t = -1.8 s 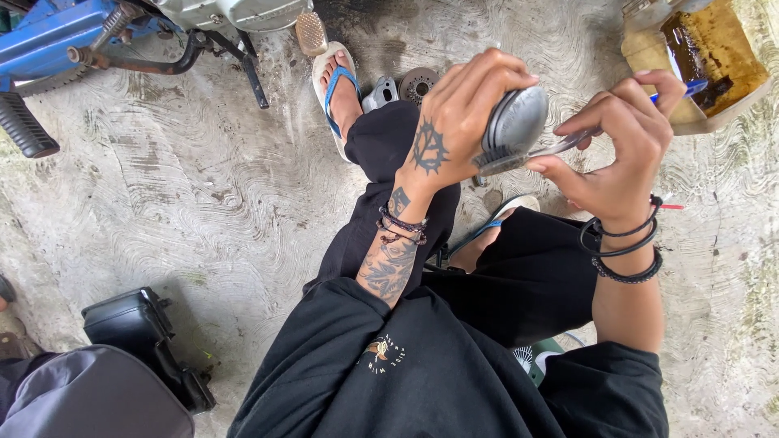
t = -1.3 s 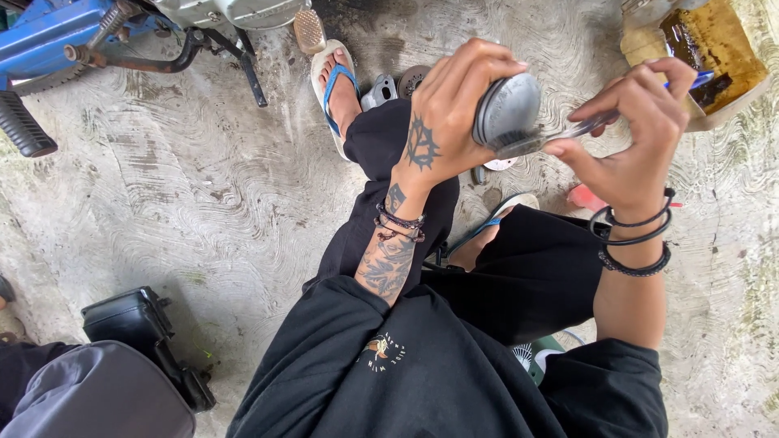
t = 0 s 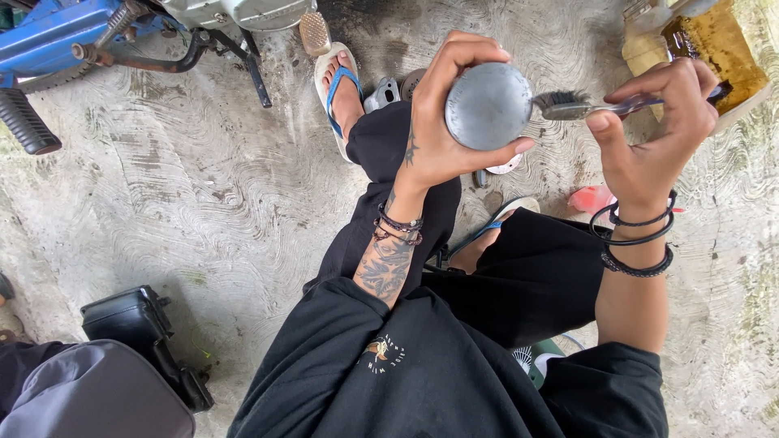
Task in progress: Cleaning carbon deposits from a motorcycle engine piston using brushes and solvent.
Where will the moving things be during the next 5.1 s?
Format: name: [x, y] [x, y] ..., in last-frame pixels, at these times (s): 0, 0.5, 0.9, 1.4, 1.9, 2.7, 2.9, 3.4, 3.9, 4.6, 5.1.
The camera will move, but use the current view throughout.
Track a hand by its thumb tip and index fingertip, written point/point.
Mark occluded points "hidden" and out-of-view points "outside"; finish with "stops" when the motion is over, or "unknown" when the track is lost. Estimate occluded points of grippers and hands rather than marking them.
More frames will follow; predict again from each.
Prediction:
grey metal piston: [488, 107] [474, 111] [479, 116] [481, 116] [474, 113] [486, 109] [482, 116] [493, 102] [471, 113] [460, 108] [455, 106]
blue-handled toothbrush: [627, 106] [567, 132] [579, 133] [563, 139] [557, 135] [559, 136] [610, 111] [598, 121] [573, 136] [579, 138] [570, 131]
left hand: [531, 139]/[503, 62] [479, 136]/[509, 76] [487, 135]/[513, 85] [492, 134]/[513, 88] [480, 124]/[506, 84] [493, 122]/[512, 76] [486, 118]/[511, 79] [453, 88]/[507, 30] [433, 88]/[505, 59] [416, 91]/[479, 44] [409, 92]/[476, 45]
right hand: [582, 119]/[612, 104] [526, 153]/[553, 127] [534, 167]/[566, 134] [506, 165]/[542, 140] [502, 159]/[536, 137] [495, 157]/[533, 139] [549, 135]/[590, 107] [558, 141]/[582, 117] [522, 159]/[554, 140] [527, 166]/[554, 146] [524, 152]/[550, 132]

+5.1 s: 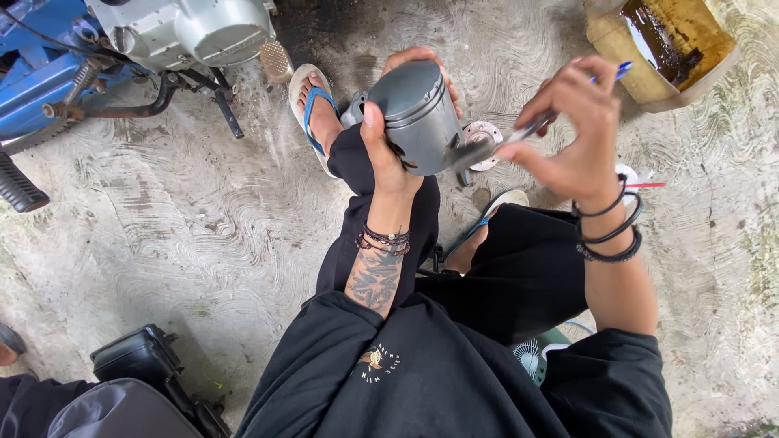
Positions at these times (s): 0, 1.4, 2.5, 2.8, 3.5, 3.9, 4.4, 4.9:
grey metal piston: [416, 117] [420, 113] [422, 119] [421, 120] [416, 116] [457, 100] [520, 77] [520, 72]
blue-handled toothbrush: [536, 125] [547, 125] [533, 138] [545, 130] [536, 132] [511, 121] [549, 98] [550, 95]
left hand: [369, 110]/[429, 55] [426, 141]/[416, 60] [421, 149]/[423, 65] [417, 148]/[422, 66] [410, 138]/[416, 64] [426, 103]/[445, 45] outside outside
right hand: [493, 151]/[518, 127] [492, 148]/[523, 124] [479, 170]/[509, 144] [492, 157]/[524, 132] [484, 163]/[519, 135] [458, 170]/[493, 85] [525, 112]/[524, 99] [522, 110]/[521, 95]

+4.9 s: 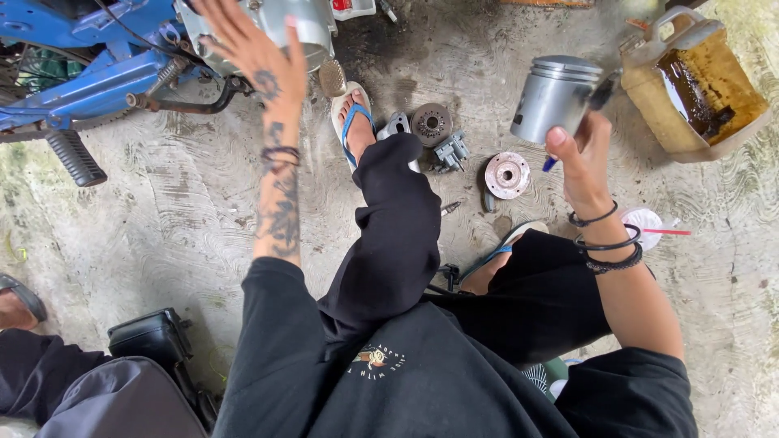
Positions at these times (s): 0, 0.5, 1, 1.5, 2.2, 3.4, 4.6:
grey metal piston: [554, 100] [607, 96] [526, 119] [475, 129] [491, 160] [532, 141] [522, 135]
blue-handled toothbrush: [581, 123] [624, 134] [568, 164] [542, 148] [539, 162] [598, 160] [588, 165]
left hand: [293, 10]/outside [631, 126]/[619, 46] [531, 98]/[553, 80] [473, 103]/[501, 98] [499, 144]/[520, 134] [560, 157]/[573, 109] [543, 158]/[566, 107]
right hand: [554, 134]/[553, 122] [583, 159]/[607, 123] [564, 163]/[566, 163] [526, 150]/[531, 152] [527, 169]/[537, 162] [582, 162]/[577, 162] [567, 172]/[573, 163]

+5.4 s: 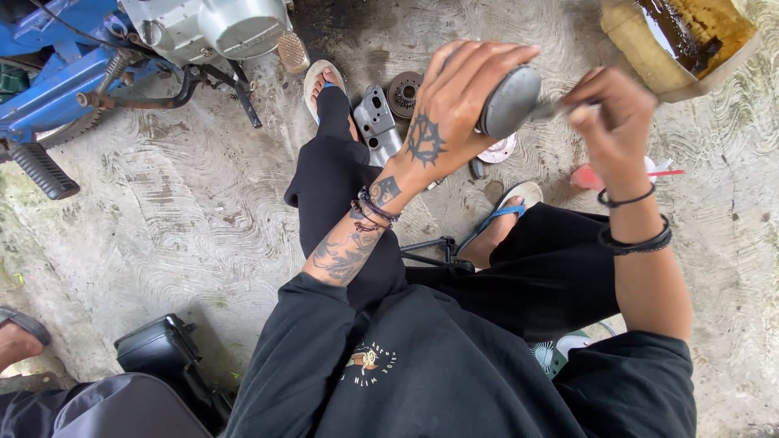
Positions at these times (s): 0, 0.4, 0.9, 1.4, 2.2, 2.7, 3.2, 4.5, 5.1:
grey metal piston: [500, 99] [507, 104] [508, 107] [512, 83] [508, 98] [512, 96] [521, 105] [504, 103] [491, 79]
blue-handled toothbrush: [575, 107] [590, 91] [578, 98] [548, 114] [539, 121] [541, 135] [552, 132] [526, 150] [512, 155]
left hand: [522, 115]/[535, 52] [517, 127]/[545, 58] [515, 126]/[545, 63] [524, 105]/[547, 38] [514, 114]/[544, 65] [510, 117]/[545, 61] [527, 120]/[548, 69] [524, 120]/[528, 60] [498, 97]/[511, 30]
right hand: [566, 110]/[568, 105] [588, 91]/[590, 86] [577, 90]/[572, 104] [545, 105]/[554, 116] [549, 106]/[550, 121] [548, 116]/[548, 134] [555, 113]/[558, 135] [528, 127]/[535, 149] [511, 141]/[520, 158]

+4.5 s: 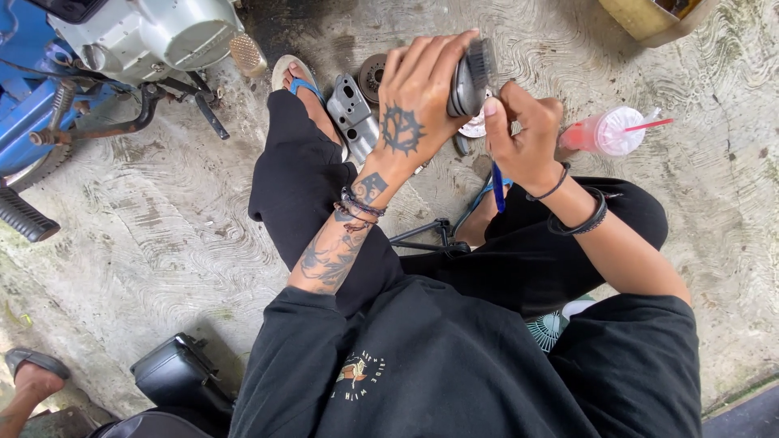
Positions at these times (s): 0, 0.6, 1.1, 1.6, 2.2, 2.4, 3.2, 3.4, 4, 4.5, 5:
grey metal piston: [460, 79] [442, 56] [439, 50] [448, 49] [448, 53] [452, 49] [503, 43] [515, 29] [524, 32] [520, 32] [509, 23]
blue-handled toothbrush: [491, 125] [476, 133] [504, 99] [549, 38] [518, 58] [486, 108] [571, 32] [552, 76] [593, 33] [593, 26] [557, 68]
left hand: [485, 93]/[475, 31] [455, 74]/[450, 1] [460, 85]/outside [464, 82]/[450, 2] [471, 82]/[462, 6] [468, 68]/outside [521, 66]/outside [535, 54]/outside [545, 51]/outside [538, 57]/outside [535, 51]/outside
right hand: [488, 101]/[500, 122] [473, 118]/[486, 135] [504, 75]/[504, 93] [559, 36]/[535, 55] [525, 58]/[518, 102] [488, 108]/[500, 134] [582, 32]/[563, 80] [554, 73]/[558, 123] [603, 33]/[597, 93] [602, 27]/[584, 83] [558, 68]/[563, 116]

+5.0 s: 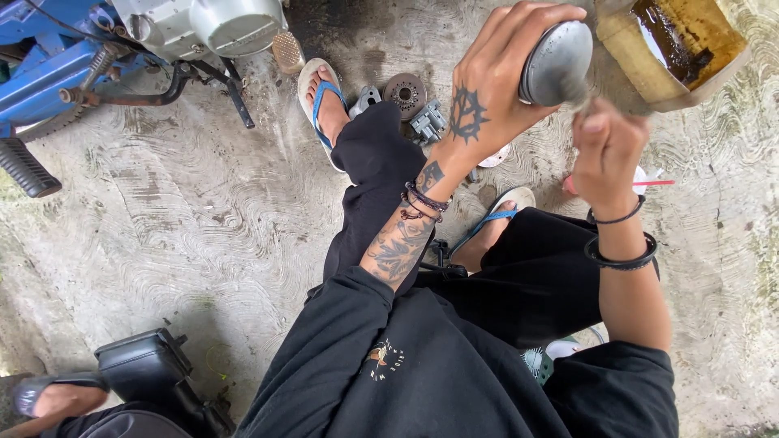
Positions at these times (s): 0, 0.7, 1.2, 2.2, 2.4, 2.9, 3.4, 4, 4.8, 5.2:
grey metal piston: [553, 63] [556, 67] [550, 62] [541, 64] [538, 59] [513, 39] [453, 68] [389, 61] [435, 87] [391, 69]
blue-handled toothbrush: [587, 112] [625, 75] [620, 82] [591, 91] [574, 106] [597, 62] [519, 120] [485, 120] [472, 155] [471, 174]
left hand: [569, 92]/[580, 18] [570, 96]/[585, 22] [568, 102]/[578, 20] [559, 90]/[567, 22] [549, 87]/[563, 16] [539, 66]/outside [405, 21]/[483, 4] [327, 24]/[391, 5] [398, 68]/[433, 17] [321, 55]/[362, 1]
right hand: [588, 111]/[584, 156] [634, 74]/[606, 126] [631, 85]/[609, 135] [588, 95]/[579, 137] [575, 105]/[580, 151] [606, 69]/[584, 116] [509, 127]/[524, 133] [487, 123]/[481, 122] [469, 137]/[481, 145] [450, 176]/[432, 147]

